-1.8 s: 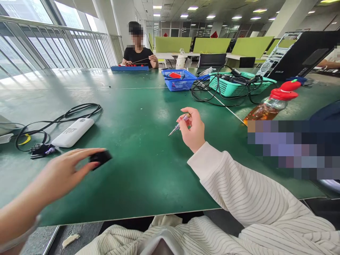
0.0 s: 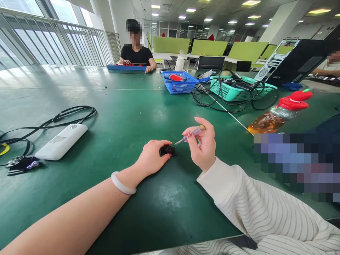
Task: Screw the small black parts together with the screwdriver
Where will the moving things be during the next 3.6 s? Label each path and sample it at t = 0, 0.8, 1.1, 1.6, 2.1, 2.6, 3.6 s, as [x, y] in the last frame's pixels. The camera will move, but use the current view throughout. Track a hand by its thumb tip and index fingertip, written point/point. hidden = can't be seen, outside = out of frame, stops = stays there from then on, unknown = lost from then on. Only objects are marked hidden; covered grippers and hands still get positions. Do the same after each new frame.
clear-handled screwdriver: [190, 135] [188, 135] [187, 134] [188, 132] [188, 131] [189, 132] [177, 148]
right hand: [188, 134]/[193, 120] [187, 133]/[194, 118] [190, 131]/[194, 114] [190, 127]/[195, 111] [191, 124]/[198, 111] [193, 123]/[197, 114] [175, 152]/[178, 151]

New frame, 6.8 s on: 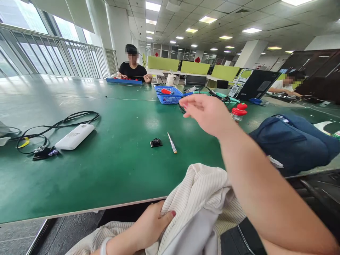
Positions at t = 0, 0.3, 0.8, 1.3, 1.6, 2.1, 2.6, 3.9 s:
left hand: [178, 210]/[181, 204] [165, 217]/[168, 208] [189, 209]/[202, 199] [195, 204]/[200, 188] [194, 200]/[200, 184] [201, 200]/[205, 184] [202, 201]/[205, 185] [198, 201]/[203, 186]
right hand: [184, 103]/[179, 104] [180, 118]/[176, 118] [170, 126]/[166, 127] [176, 138]/[180, 147] [177, 151]/[184, 158] [200, 159]/[211, 167] [186, 117]/[189, 126] [199, 96]/[196, 97]

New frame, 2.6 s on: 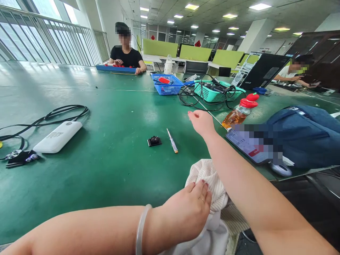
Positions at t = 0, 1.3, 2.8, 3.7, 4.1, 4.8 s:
clear-handled screwdriver: [172, 140] [172, 140] [173, 141] [173, 123] stops
left hand: [208, 213]/[211, 191] [204, 214]/[209, 193] [161, 142]/[159, 131] [159, 146]/[161, 138] stops
right hand: [189, 112]/[192, 122] [205, 86]/[201, 87] [173, 150]/[172, 144] [176, 114]/[174, 118] [175, 115]/[173, 119] [172, 116]/[170, 121]

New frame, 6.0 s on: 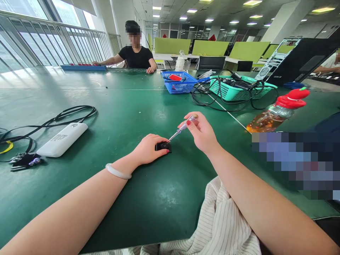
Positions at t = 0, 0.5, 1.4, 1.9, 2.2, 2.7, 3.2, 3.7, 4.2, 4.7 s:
right hand: [185, 119]/[185, 119] [185, 121]/[183, 116] [182, 124]/[179, 111] [183, 124]/[179, 111] [184, 122]/[181, 108] [185, 121]/[182, 108] [186, 120]/[182, 109] [184, 121]/[184, 109] [182, 122]/[183, 109] [181, 123]/[183, 114]

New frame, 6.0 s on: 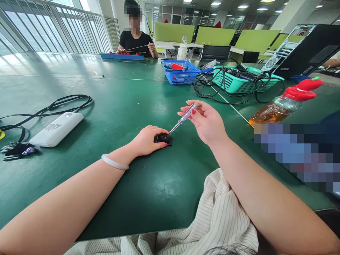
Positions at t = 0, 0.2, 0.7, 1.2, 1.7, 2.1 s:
right hand: [188, 107]/[187, 103] [189, 108]/[188, 104] [189, 108]/[189, 104] [192, 107]/[195, 104] [191, 107]/[190, 103] [192, 106]/[191, 103]

